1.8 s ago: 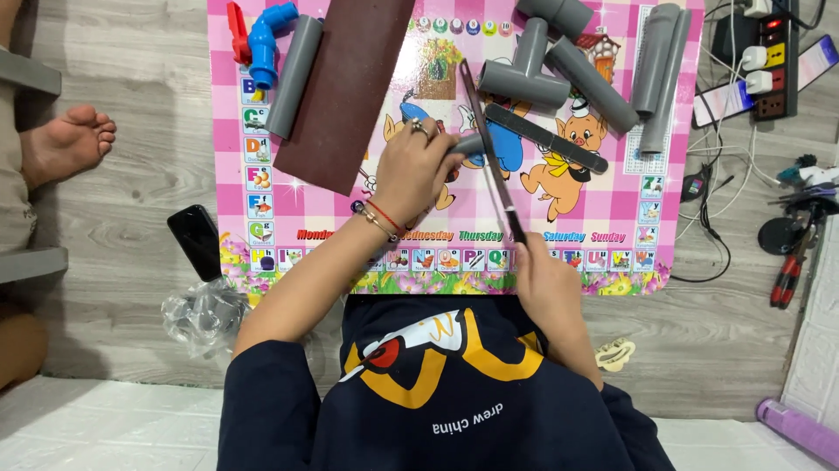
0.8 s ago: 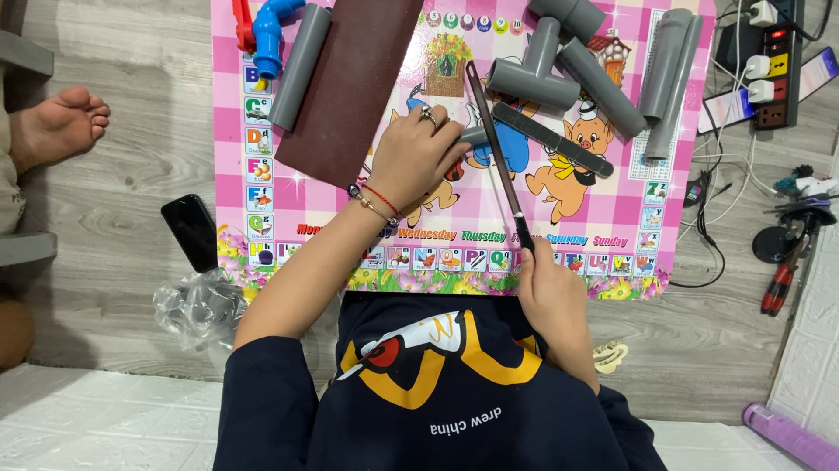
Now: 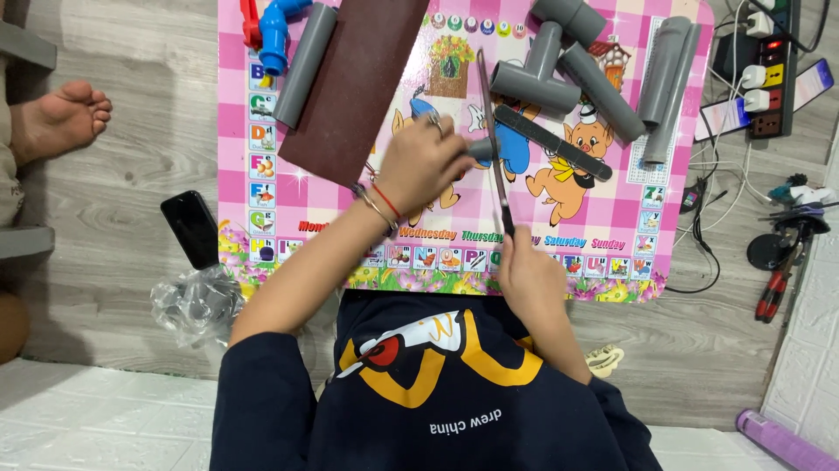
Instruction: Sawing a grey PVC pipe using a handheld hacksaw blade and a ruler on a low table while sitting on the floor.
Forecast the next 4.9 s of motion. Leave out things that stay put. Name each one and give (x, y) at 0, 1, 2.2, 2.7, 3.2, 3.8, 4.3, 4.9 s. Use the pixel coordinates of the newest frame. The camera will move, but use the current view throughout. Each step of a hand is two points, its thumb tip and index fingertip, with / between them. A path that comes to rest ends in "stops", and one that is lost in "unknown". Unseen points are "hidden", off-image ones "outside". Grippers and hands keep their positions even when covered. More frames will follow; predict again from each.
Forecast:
short thin grey PVC pipe: (476, 152) (471, 143) (466, 138) (461, 132) stops
left hand: (476, 151)/(458, 144) (474, 155)/(459, 145) (464, 141)/(454, 129) (458, 136)/(448, 124) stops
right hand: (508, 239)/(514, 240) (502, 228)/(510, 230) (523, 250)/(525, 247) (519, 242)/(518, 239) (515, 244)/(515, 241) stops

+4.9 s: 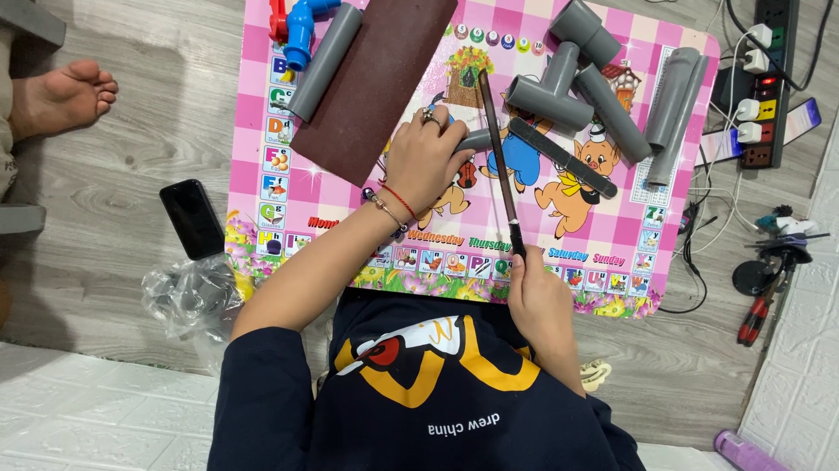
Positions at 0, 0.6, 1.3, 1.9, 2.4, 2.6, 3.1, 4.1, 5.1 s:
hacksaw blade with black handle: (502, 171) (500, 165) (500, 131) (499, 123) (502, 112) (498, 131) (500, 105) (497, 127) (508, 170)
short thin grey PVC pipe: (472, 141) (476, 145) (481, 151) (482, 147) (483, 157) (478, 146) (482, 159) (483, 165) (478, 147)
left hand: (470, 150)/(459, 138) (475, 155)/(463, 140) (483, 160)/(467, 147) (485, 158)/(470, 146) (485, 163)/(471, 151) (483, 158)/(466, 144) (487, 170)/(471, 156) (484, 175)/(467, 162) (479, 155)/(466, 138)
right hand: (514, 257)/(515, 254) (506, 251)/(511, 252) (505, 222)/(509, 228) (504, 212)/(508, 219) (502, 208)/(507, 216) (504, 222)/(511, 228) (501, 203)/(507, 211) (499, 219)/(506, 224) (527, 256)/(526, 257)

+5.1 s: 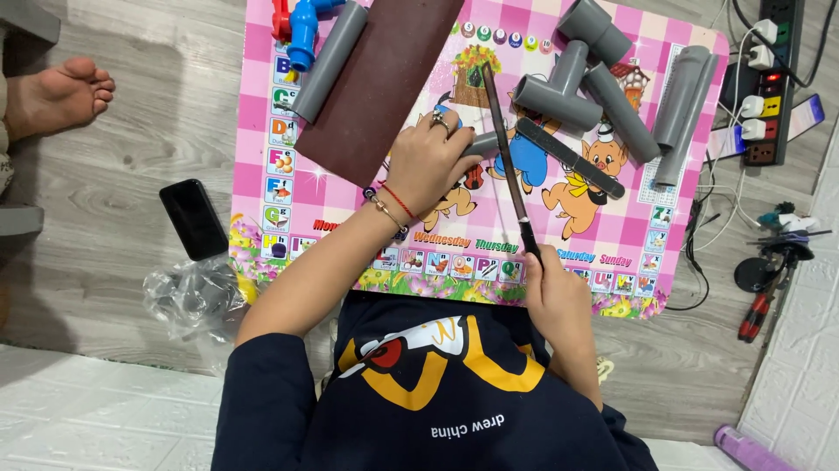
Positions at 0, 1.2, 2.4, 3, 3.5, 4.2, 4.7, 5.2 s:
hacksaw blade with black handle: (510, 169) (509, 146) (506, 158) (506, 160) (509, 163) (503, 148) (501, 129) (501, 126)
right hand: (529, 255)/(528, 256) (519, 240)/(513, 233) (517, 246)/(517, 242) (517, 249)/(515, 246) (519, 252)/(517, 248) (506, 236)/(511, 239) (503, 224)/(508, 231) (500, 221)/(508, 224)

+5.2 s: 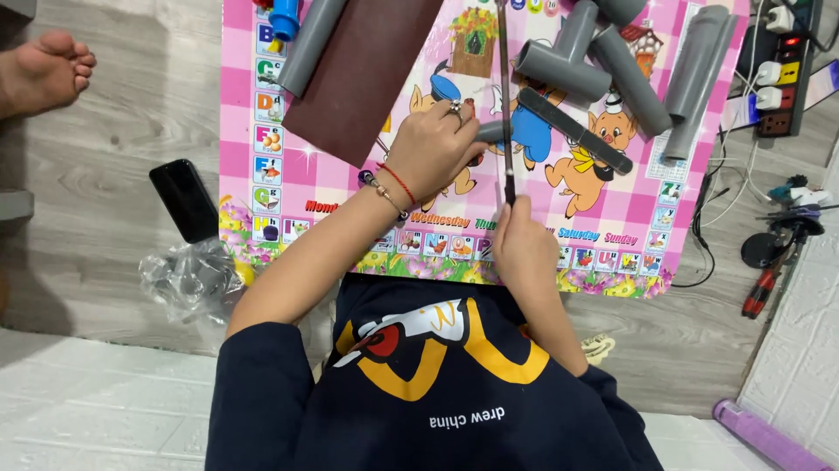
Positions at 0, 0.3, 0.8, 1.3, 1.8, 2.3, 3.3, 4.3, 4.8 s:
hacksaw blade with black handle: (506, 107) (502, 124) (511, 87) (502, 109) (512, 139) (511, 138) (518, 139) (507, 145) (507, 148)
right hand: (504, 208)/(513, 211) (501, 219)/(512, 221) (509, 190)/(515, 197) (506, 205)/(513, 212) (524, 234)/(528, 237) (525, 235)/(521, 241) (530, 235)/(528, 242) (520, 238)/(521, 241) (520, 239)/(518, 244)

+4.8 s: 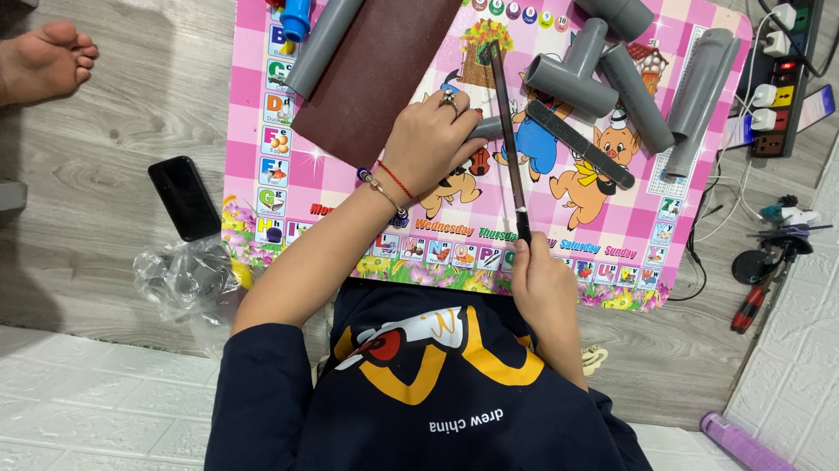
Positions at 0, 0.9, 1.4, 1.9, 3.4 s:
hacksaw blade with black handle: (510, 150) (501, 93) (501, 126) (505, 95) (545, 162)
short thin grey PVC pipe: (484, 130) (485, 133) (483, 129) (491, 147) (491, 143)
right hand: (520, 241)/(518, 247) (505, 199)/(512, 208) (498, 218)/(507, 223) (504, 200)/(511, 209) (543, 245)/(537, 251)

